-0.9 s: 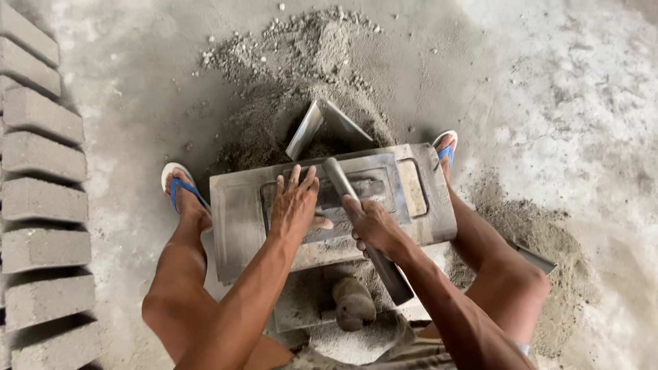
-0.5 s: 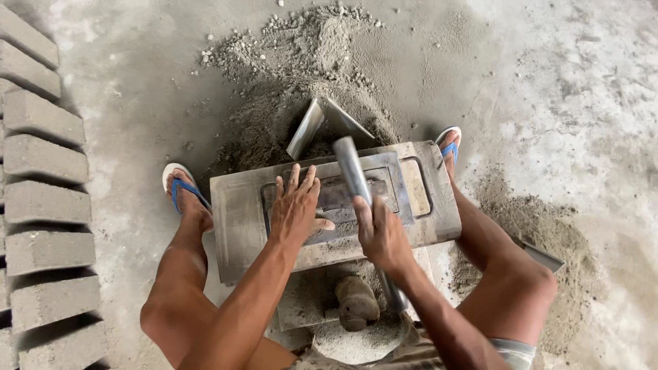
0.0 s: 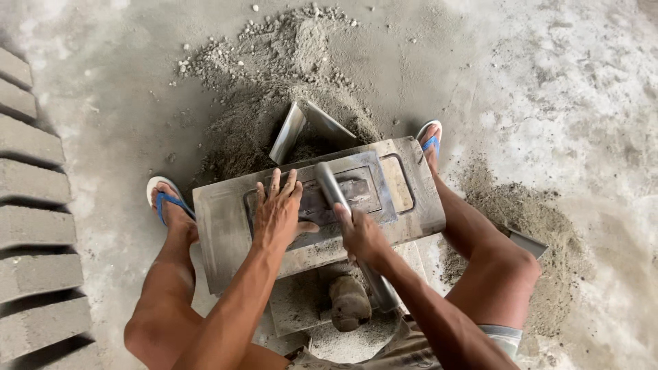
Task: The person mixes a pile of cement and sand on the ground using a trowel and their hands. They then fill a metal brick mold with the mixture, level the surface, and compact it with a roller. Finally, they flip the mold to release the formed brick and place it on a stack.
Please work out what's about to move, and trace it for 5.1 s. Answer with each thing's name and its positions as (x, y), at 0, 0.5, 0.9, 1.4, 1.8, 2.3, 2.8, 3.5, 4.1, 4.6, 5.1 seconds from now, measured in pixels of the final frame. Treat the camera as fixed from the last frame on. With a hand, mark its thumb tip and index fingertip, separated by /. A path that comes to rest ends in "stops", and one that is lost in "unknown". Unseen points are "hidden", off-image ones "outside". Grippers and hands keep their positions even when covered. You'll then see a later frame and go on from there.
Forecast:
metal pipe roller: (357, 234) (352, 219) (415, 218) (421, 185) (419, 180) stops
metal brick mold with handles: (329, 200) (329, 200) (329, 200) (329, 200) (329, 200) (339, 211) (342, 248) (356, 300) (352, 285) stops
rectangular metal press plate: (327, 198) (327, 198) (327, 198) (327, 198) (327, 198) (339, 209) (342, 246) (370, 327) (370, 327) (372, 315) (340, 296)
left hand: (320, 235)/(298, 191) (316, 234)/(297, 192) (276, 210)/(263, 194) (249, 166)/(279, 194) (247, 182)/(259, 202) (262, 226)/(271, 239) (288, 188)/(275, 199) (291, 293)/(295, 306) (325, 299)/(325, 301) (392, 340)/(383, 308) (363, 314)/(337, 285)
right hand: (340, 213)/(341, 234) (343, 220)/(346, 233) (406, 196)/(404, 223) (412, 187)/(428, 183) (405, 160)/(404, 148) (374, 146)/(376, 153) (427, 241)/(419, 244) (417, 268)/(421, 277) (438, 286)/(425, 280) (422, 352)/(417, 320) (378, 307)/(369, 276)

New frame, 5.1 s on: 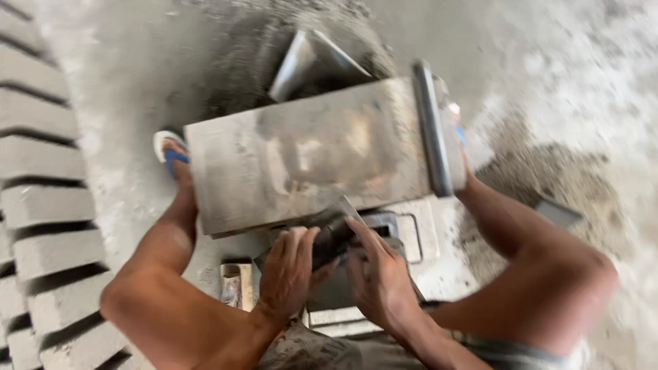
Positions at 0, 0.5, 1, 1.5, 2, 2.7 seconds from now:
rectangular metal press plate: (317, 245) (212, 181) (217, 178) stops
freshly molded cement brick: (339, 288) (339, 288) (339, 288) (345, 269) (285, 181) hidden
left hand: (337, 265)/(313, 233) (227, 172)/(207, 178) (259, 244)/(284, 249) (275, 251)/(298, 255) (161, 171)/(214, 165) unknown
right hand: (351, 259)/(345, 224) (207, 158)/(197, 143) (427, 219)/(411, 217) (390, 229)/(371, 247) (344, 125)/(316, 153) unknown

